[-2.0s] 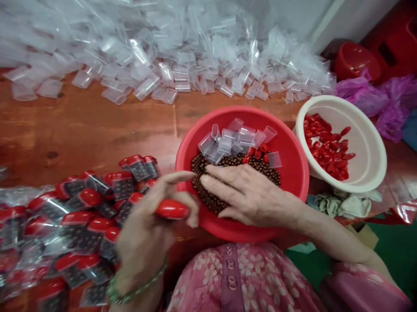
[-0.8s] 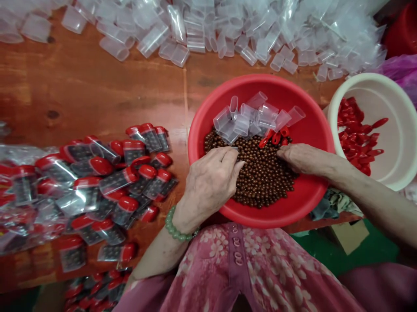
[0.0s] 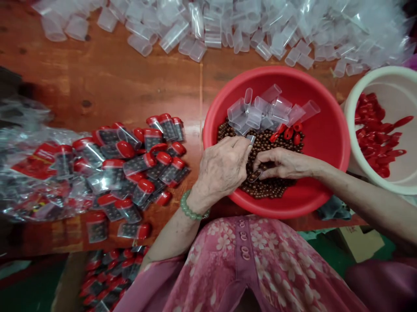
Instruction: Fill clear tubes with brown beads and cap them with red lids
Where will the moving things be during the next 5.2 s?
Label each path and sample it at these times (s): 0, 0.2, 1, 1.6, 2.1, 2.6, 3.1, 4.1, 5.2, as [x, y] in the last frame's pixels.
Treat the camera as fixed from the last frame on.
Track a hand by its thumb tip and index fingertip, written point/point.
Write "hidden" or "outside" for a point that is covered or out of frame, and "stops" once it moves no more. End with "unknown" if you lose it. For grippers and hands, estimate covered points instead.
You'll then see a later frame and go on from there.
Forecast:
clear plastic tube: [259, 171] [262, 171] [256, 150] [270, 159] [274, 164] [268, 160] [266, 164] [252, 150] [255, 152]
red lid: hidden hidden hidden hidden hidden [294, 127] [305, 155] [278, 152] [300, 135]
left hand: [250, 147]/[249, 150] [254, 151]/[255, 149] [273, 159]/[278, 144] [286, 171]/[294, 148] [294, 178]/[296, 142] [289, 177]/[285, 152] [285, 181]/[288, 155] [281, 159]/[269, 148] [285, 163]/[276, 155]
right hand: [259, 178]/[255, 175] [262, 177]/[258, 171] [298, 141]/[289, 133] [298, 140]/[298, 138] [293, 139]/[296, 135] [296, 138]/[297, 135] [302, 161]/[301, 154] [282, 162]/[283, 151] [300, 141]/[300, 125]

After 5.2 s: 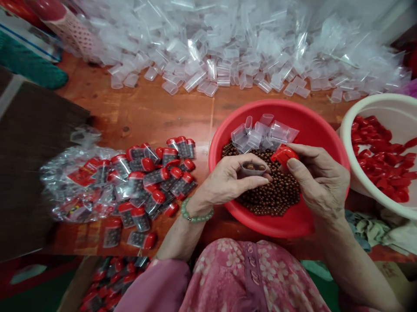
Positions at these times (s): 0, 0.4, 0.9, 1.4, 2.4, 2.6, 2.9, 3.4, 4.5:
clear plastic tube: [252, 169] [258, 169] [255, 167] [257, 165] [255, 160] [255, 160] [254, 160] [253, 159] [251, 163]
red lid: [287, 155] [285, 156] [266, 149] [265, 149] [277, 151] [272, 149] [269, 146] [272, 148] [256, 148]
left hand: [274, 179]/[269, 172] [272, 185]/[272, 168] [267, 180]/[270, 166] [261, 175]/[270, 162] [263, 166]/[266, 159] [263, 167]/[267, 160] [264, 173]/[268, 161] [262, 168]/[267, 156] [265, 169]/[270, 162]
right hand: [288, 160]/[287, 147] [285, 160]/[283, 146] [267, 151]/[263, 140] [266, 150]/[263, 142] [279, 152]/[273, 142] [275, 149]/[269, 140] [271, 148]/[267, 138] [275, 151]/[268, 141] [261, 150]/[257, 140]

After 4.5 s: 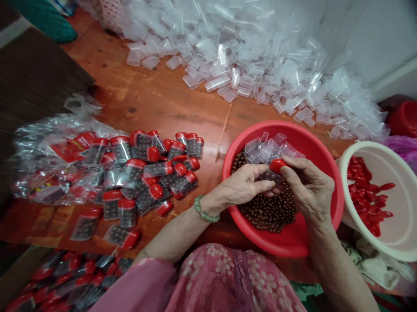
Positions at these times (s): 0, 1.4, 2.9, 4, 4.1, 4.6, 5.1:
clear plastic tube: [271, 178] [269, 180] [262, 176] [258, 178] [258, 175] [259, 180] [262, 181]
red lid: [278, 166] [280, 171] [279, 172] [263, 171] [263, 168] [264, 171] [266, 173]
left hand: [289, 187]/[287, 181] [277, 187]/[280, 190] [295, 194]/[267, 187] [280, 202]/[267, 190] [282, 200]/[264, 187] [286, 205]/[273, 188] [292, 206]/[265, 196]
right hand: [282, 168]/[282, 158] [281, 175]/[282, 166] [279, 177]/[285, 167] [260, 200]/[265, 168] [256, 214]/[265, 162] [269, 176]/[269, 169] [267, 179]/[257, 171]

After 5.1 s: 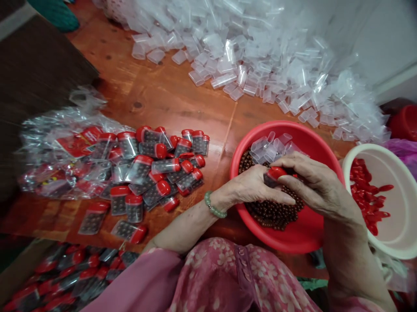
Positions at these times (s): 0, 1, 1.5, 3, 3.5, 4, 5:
clear plastic tube: [271, 180] [271, 180] [269, 176] [275, 181] [275, 180] [275, 169] [278, 163]
red lid: [277, 172] [277, 173] [280, 166] [280, 176] [282, 175] [277, 160] [279, 152]
left hand: [302, 205]/[274, 195] [289, 202]/[272, 197] [293, 200]/[270, 191] [290, 202]/[290, 185] [286, 201]/[290, 184] [294, 182]/[279, 178] [286, 168]/[279, 144]
right hand: [278, 179]/[268, 171] [276, 179]/[269, 178] [278, 171]/[273, 164] [278, 180]/[272, 181] [278, 179]/[269, 179] [251, 193]/[270, 148] [262, 176]/[273, 151]

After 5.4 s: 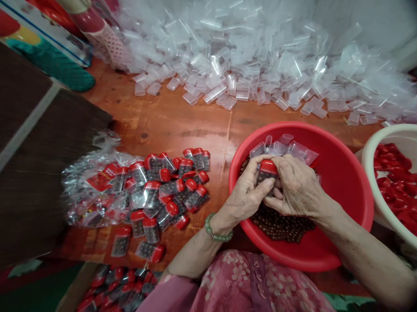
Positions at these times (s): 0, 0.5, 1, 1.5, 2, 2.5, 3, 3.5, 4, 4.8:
clear plastic tube: [266, 178] [272, 182] [176, 186] [155, 185] [137, 185] stops
red lid: [268, 166] [272, 172] [178, 173] [157, 174] [139, 175] stops
clear plastic tube: hidden hidden [262, 186] [268, 179] [276, 178] [274, 183] [261, 192] [268, 192] [278, 187] [283, 195]
left hand: [280, 180]/[274, 160] [291, 186]/[280, 172] [179, 183]/[173, 169] [168, 173]/[166, 157] [248, 166]/[251, 158] [246, 168]/[251, 161] [247, 167]/[251, 161] [246, 166]/[250, 161] [271, 196]/[279, 169] [292, 209]/[289, 198]
right hand: [260, 188]/[263, 164] [275, 206]/[262, 167] [273, 180]/[267, 154] [261, 180]/[271, 183] [277, 180]/[274, 180] [281, 187]/[267, 175] [270, 197]/[264, 198] [267, 202]/[257, 188] [281, 199]/[268, 183] [290, 208]/[283, 194]

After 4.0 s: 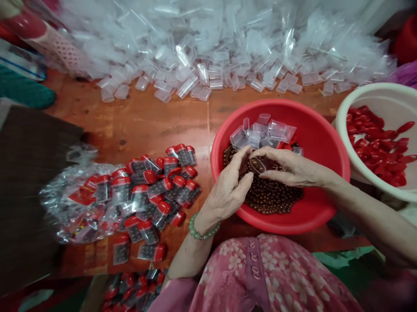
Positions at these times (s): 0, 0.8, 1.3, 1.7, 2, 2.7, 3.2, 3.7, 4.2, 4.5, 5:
clear plastic tube: [258, 165] [263, 171] [260, 172] [257, 172] [262, 179] [256, 170] [248, 174] [254, 178] [253, 177] [256, 181] [257, 180]
red lid: hidden hidden hidden hidden hidden [294, 146] [298, 168] [292, 182] [293, 174] [279, 175] [282, 178]
left hand: [252, 174]/[255, 146] [272, 181]/[272, 173] [272, 182]/[270, 176] [272, 181]/[266, 171] [277, 198]/[274, 188] [266, 179]/[266, 172] [268, 180]/[258, 171] [278, 189]/[264, 176] [274, 187]/[266, 176] [275, 189]/[269, 181] [274, 191]/[269, 184]
right hand: [261, 175]/[247, 162] [270, 180]/[262, 169] [269, 180]/[264, 173] [286, 161]/[284, 157] [295, 141]/[296, 143] [284, 152]/[288, 147] [300, 173]/[292, 165] [283, 187]/[289, 182] [283, 179]/[290, 175] [276, 179]/[266, 164] [277, 181]/[278, 178]

